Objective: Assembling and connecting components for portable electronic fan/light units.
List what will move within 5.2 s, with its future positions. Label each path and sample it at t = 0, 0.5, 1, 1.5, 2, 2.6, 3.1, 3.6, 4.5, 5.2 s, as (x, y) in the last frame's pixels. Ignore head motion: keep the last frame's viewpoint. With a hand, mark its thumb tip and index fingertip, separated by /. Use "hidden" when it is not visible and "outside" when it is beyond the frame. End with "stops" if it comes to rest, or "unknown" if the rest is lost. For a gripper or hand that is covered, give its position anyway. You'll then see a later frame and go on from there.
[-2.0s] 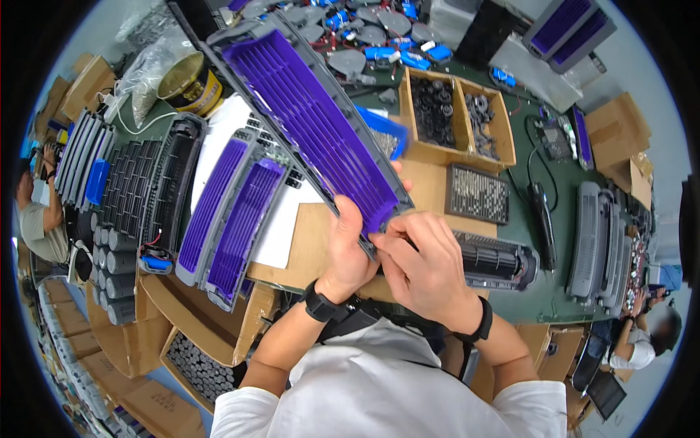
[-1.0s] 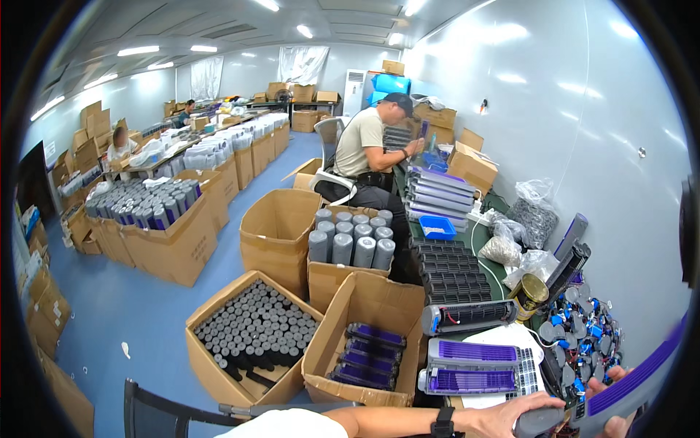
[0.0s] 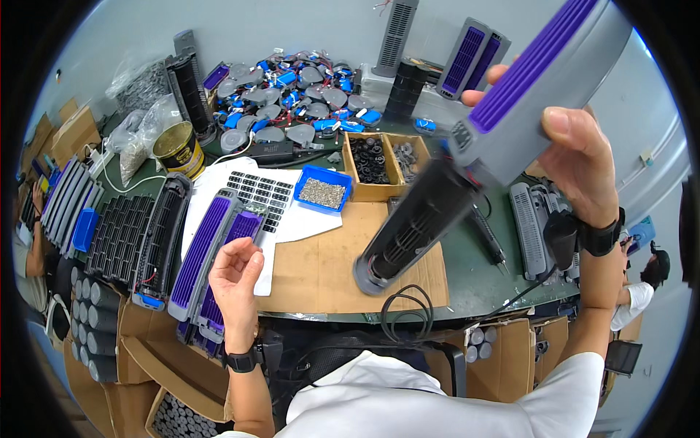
gray fan front cover with purple grille: (541, 82) (529, 57) (517, 49) (441, 15) (342, 46) (312, 133) (336, 143) (376, 193) (388, 225) (365, 222)
gray fan body with black rotor: (421, 224) (381, 206) (391, 214) (338, 220) (333, 221) (372, 262) (372, 268) (375, 264) (381, 275) (371, 257)
left hand: (260, 255)/(250, 240) (269, 250)/(260, 236) (362, 224)/(332, 126) (339, 156)/(333, 104) (302, 235)/(277, 172) (338, 231)/(282, 189) (306, 249)/(322, 227) (320, 248)/(305, 221) (321, 268)/(312, 221) (333, 272)/(315, 209)
right hand: (555, 115)/(495, 66) (511, 112)/(472, 74) (486, 118)/(448, 48) (351, 156)/(333, 49) (315, 63)/(331, 40) (301, 150)/(328, 124) (311, 209)/(285, 220) (372, 220)/(326, 198) (387, 254)/(338, 221) (385, 258)/(336, 202)

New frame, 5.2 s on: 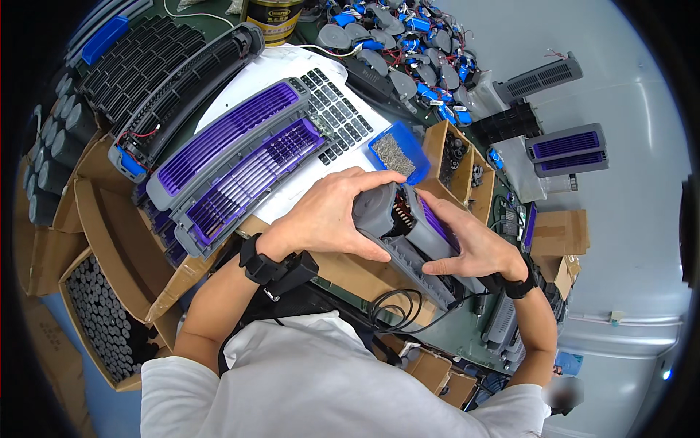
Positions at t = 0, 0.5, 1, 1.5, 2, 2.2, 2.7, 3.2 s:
gray fan front cover with purple grille: (435, 228) (426, 227) (409, 230) (390, 264) (372, 268) (356, 258) (216, 175) (166, 143)
gray fan body with black rotor: (407, 254) (395, 239) (390, 225) (393, 229) (378, 229) (366, 218) (237, 116) (181, 93)
left hand: (377, 254)/(401, 180) (383, 251)/(399, 160) (403, 221)/(398, 169) (366, 245)/(378, 207) (341, 263)/(336, 203) (312, 258)/(301, 184) (252, 186)/(210, 81) (185, 136)/(150, 82)
right hand: (429, 271)/(420, 187) (408, 264)/(419, 175) (395, 264)/(414, 176) (413, 310)/(418, 247) (400, 302)/(409, 237) (393, 293)/(396, 234) (338, 179)/(313, 139) (345, 66)/(343, 61)

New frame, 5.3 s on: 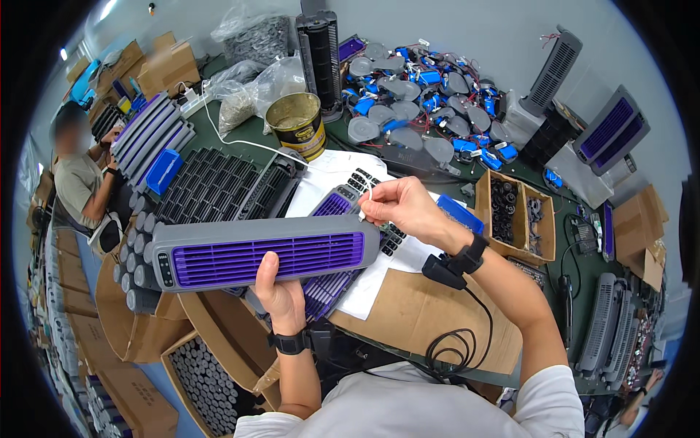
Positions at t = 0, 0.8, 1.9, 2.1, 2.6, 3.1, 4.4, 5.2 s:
gray fan front cover with purple grille: (268, 257) (273, 246) (293, 273) (348, 283) (461, 306) (472, 305) (468, 305) (464, 312)
gray fan body with black rotor: (268, 226) (274, 215) (295, 233) (353, 240) (467, 279) (477, 281) (476, 279) (468, 283)
white charging cable: (279, 152) (257, 150) stops
left hand: (268, 255)/(263, 234) (298, 250)/(274, 232) (306, 272)/(293, 231) (374, 298)/(343, 233) (440, 284)/(405, 230) (455, 285)/(420, 243) (455, 285)/(421, 248) (447, 302)/(417, 244)
right hand: (361, 206)/(358, 207) (374, 217)/(375, 218) (413, 231)/(410, 212) (449, 285)/(432, 266) (522, 331)/(514, 315) (531, 322)/(520, 314) (530, 323)/(519, 313) (510, 339)/(517, 304)

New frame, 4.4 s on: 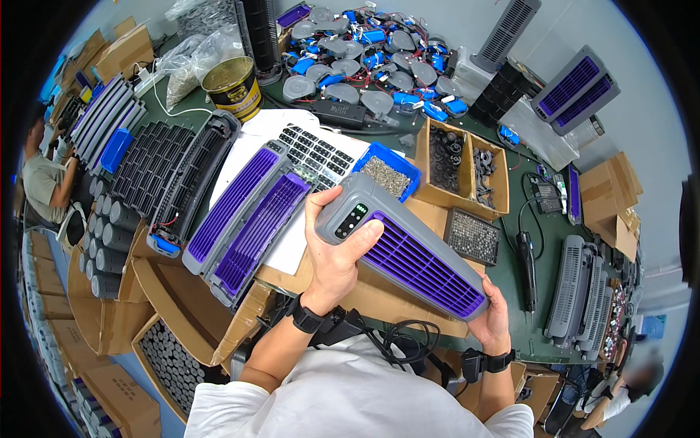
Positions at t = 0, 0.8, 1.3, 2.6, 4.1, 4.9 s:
gray fan front cover with purple grille: (407, 256) (401, 264) (380, 292) hidden hidden hidden
gray fan body with black rotor: (418, 231) (408, 234) (385, 256) (392, 265) stops
left hand: (379, 227)/(343, 190) (370, 246)/(337, 185) (350, 263)/(335, 216) (361, 169)/(364, 170) (325, 270)/(321, 266) (341, 188)/(332, 181)
right hand: (485, 281)/(472, 270) (462, 298)/(469, 260) (436, 322)/(436, 260) (387, 172)/(388, 172) (348, 217)/(344, 199) (395, 174)/(393, 169)

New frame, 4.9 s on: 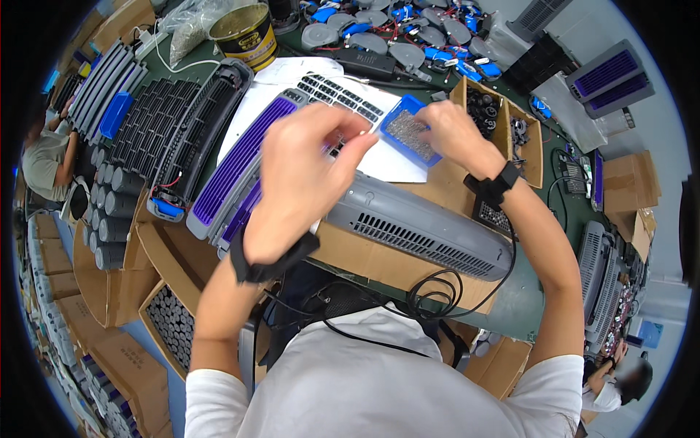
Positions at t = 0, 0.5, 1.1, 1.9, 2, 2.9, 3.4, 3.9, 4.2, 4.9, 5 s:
left hand: (370, 143)/(360, 135) (397, 135)/(396, 122) (402, 121)/(405, 118) (412, 265)/(411, 259) (413, 264)/(411, 261) (409, 161)/(395, 153) (403, 137)/(403, 128) (396, 129)/(397, 126) (392, 119)/(395, 115) (497, 211)/(504, 212) (495, 214)/(501, 214)
right hand: (423, 133)/(422, 126) (423, 138)/(427, 142) (427, 137)/(423, 136) (443, 206)/(444, 198) (444, 205)/(443, 197) (437, 149)/(436, 148) (436, 134)/(434, 135) (514, 266)/(513, 258) (488, 285)/(493, 280) (479, 275)/(492, 275) (480, 276)/(494, 273)

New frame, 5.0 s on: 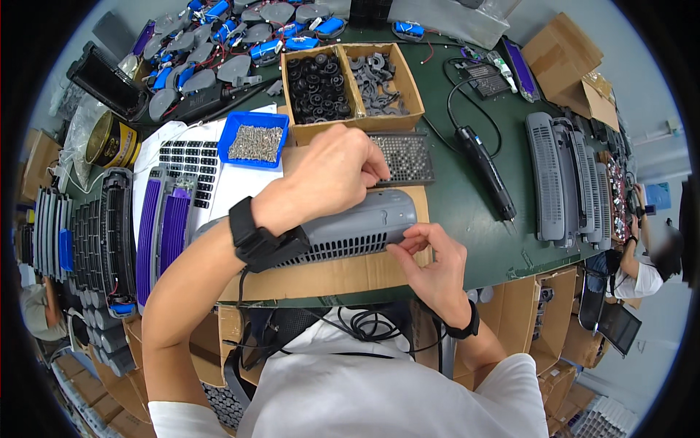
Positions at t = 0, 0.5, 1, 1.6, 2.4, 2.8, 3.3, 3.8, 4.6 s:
black corded electric screwdriver: (487, 172) (487, 172) (484, 165) (503, 251) (465, 266) (471, 256) (468, 255) (461, 256) (459, 261)
left hand: (369, 173)/(380, 169) (377, 187)/(392, 187) (353, 247)/(368, 195) (355, 245)/(377, 186) (358, 224)/(374, 188) (361, 221)/(371, 193) (361, 224)/(377, 191) stops
right hand: (396, 245)/(409, 235) (396, 251)/(410, 236) (474, 167)/(488, 146) (579, 317)/(512, 213) (483, 312)/(439, 238) (516, 290)/(453, 234) (517, 283)/(451, 222) (446, 257)/(441, 262) (481, 286)/(435, 252)

